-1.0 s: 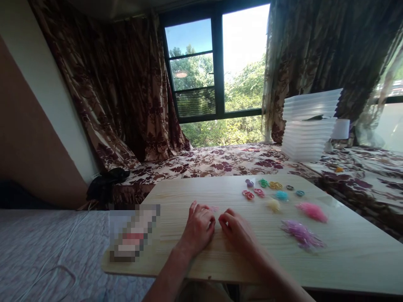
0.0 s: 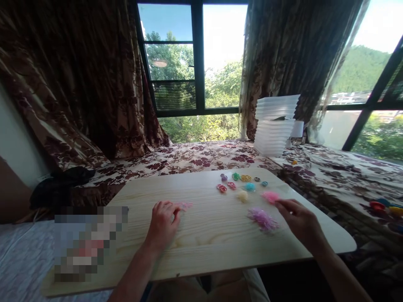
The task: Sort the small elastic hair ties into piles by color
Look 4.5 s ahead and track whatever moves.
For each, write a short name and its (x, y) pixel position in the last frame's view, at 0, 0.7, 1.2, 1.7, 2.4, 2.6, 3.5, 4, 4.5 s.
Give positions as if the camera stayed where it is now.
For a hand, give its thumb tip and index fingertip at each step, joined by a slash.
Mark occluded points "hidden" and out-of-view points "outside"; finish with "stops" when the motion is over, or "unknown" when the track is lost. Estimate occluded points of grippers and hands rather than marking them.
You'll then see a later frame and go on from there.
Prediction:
small pink hair tie: hidden hidden hidden hidden hidden hidden (199, 213) (209, 211) (277, 195)
left hand: (176, 211)/(180, 212) (171, 209)/(176, 210) (174, 209)/(178, 209) (181, 206)/(184, 206) (180, 205)/(183, 207) (181, 205)/(184, 208) (189, 211)/(193, 205) (184, 208)/(188, 208) (181, 208)/(186, 208)
right hand: (275, 203)/(272, 203) (263, 194)/(261, 192) (202, 213)/(197, 218) (201, 215)/(198, 220) (201, 214)/(198, 220) (201, 215)/(198, 220) (202, 211)/(200, 217) (211, 208)/(210, 216) (279, 192)/(277, 195)

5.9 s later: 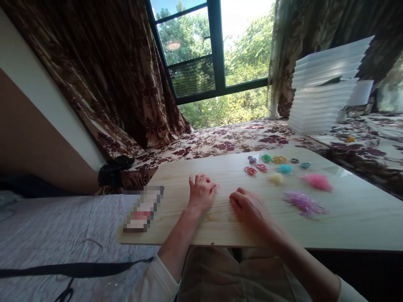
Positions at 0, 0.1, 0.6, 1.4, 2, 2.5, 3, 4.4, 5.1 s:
small pink hair tie: hidden hidden hidden (232, 193) (326, 174) (327, 174) hidden hidden hidden
left hand: (213, 187)/(217, 188) (213, 187)/(217, 188) (217, 188)/(220, 189) (216, 187)/(220, 187) (214, 186)/(218, 187) (210, 188)/(215, 189) (201, 191)/(209, 189) (209, 193)/(209, 195) (208, 193)/(209, 196)
right hand: (233, 197)/(231, 202) (232, 197)/(231, 201) (232, 196)/(228, 195) (235, 191)/(232, 197) (325, 172)/(323, 174) (323, 175)/(327, 172) (241, 190)/(238, 194) (219, 195)/(222, 194) (224, 192)/(222, 198)

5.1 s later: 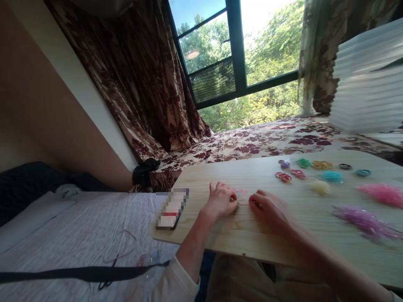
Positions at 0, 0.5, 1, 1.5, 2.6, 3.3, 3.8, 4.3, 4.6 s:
left hand: (235, 199)/(236, 203) (235, 198)/(239, 201) (236, 198)/(242, 196) (238, 197)/(244, 193) (231, 197)/(236, 199) (236, 201)/(240, 202) (239, 201)/(241, 205) (244, 202)/(246, 206) (245, 200)/(248, 204)
right hand: (252, 200)/(250, 205) (251, 200)/(249, 206) (252, 198)/(248, 201) (250, 196)/(248, 203) (318, 180)/(313, 177) (257, 207)/(245, 205) (258, 203)/(249, 203) (256, 204)/(247, 198) (254, 202)/(251, 205)

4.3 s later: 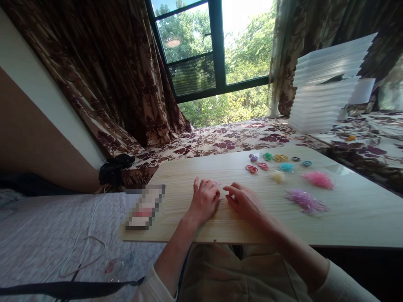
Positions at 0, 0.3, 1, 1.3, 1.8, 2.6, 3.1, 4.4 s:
small pale yellow hair tie: (223, 195) (223, 193) (280, 172) hidden hidden hidden hidden hidden
left hand: (218, 193)/(220, 197) (219, 192)/(222, 195) (210, 190)/(215, 190) (210, 191)/(214, 192) (218, 199)/(218, 199) (220, 195)/(223, 198) (217, 191)/(220, 194) (209, 185)/(212, 188)
right hand: (228, 194)/(221, 189) (227, 192)/(224, 196) (277, 171)/(280, 169) (268, 175)/(264, 174) (235, 194)/(231, 197) (232, 196)/(227, 194) (232, 192)/(231, 199) (233, 192)/(231, 200)

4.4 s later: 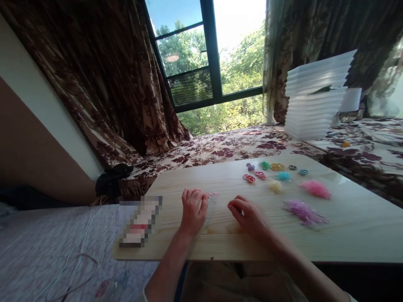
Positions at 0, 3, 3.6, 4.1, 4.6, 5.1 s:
left hand: (206, 197)/(210, 199) (204, 176)/(207, 172) (204, 185)/(206, 187) (210, 195)/(213, 195) stops

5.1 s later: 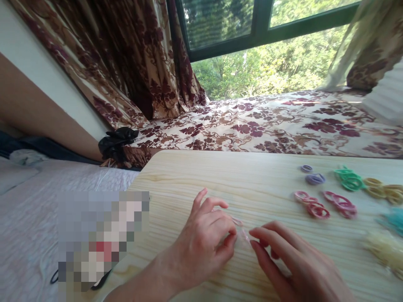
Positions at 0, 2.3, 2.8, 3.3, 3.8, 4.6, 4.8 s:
left hand: (229, 230)/(234, 239) (228, 218)/(232, 221) (224, 213)/(229, 217) (218, 216)/(229, 219) (221, 216)/(228, 219) (228, 214)/(232, 220) (229, 215)/(231, 219)

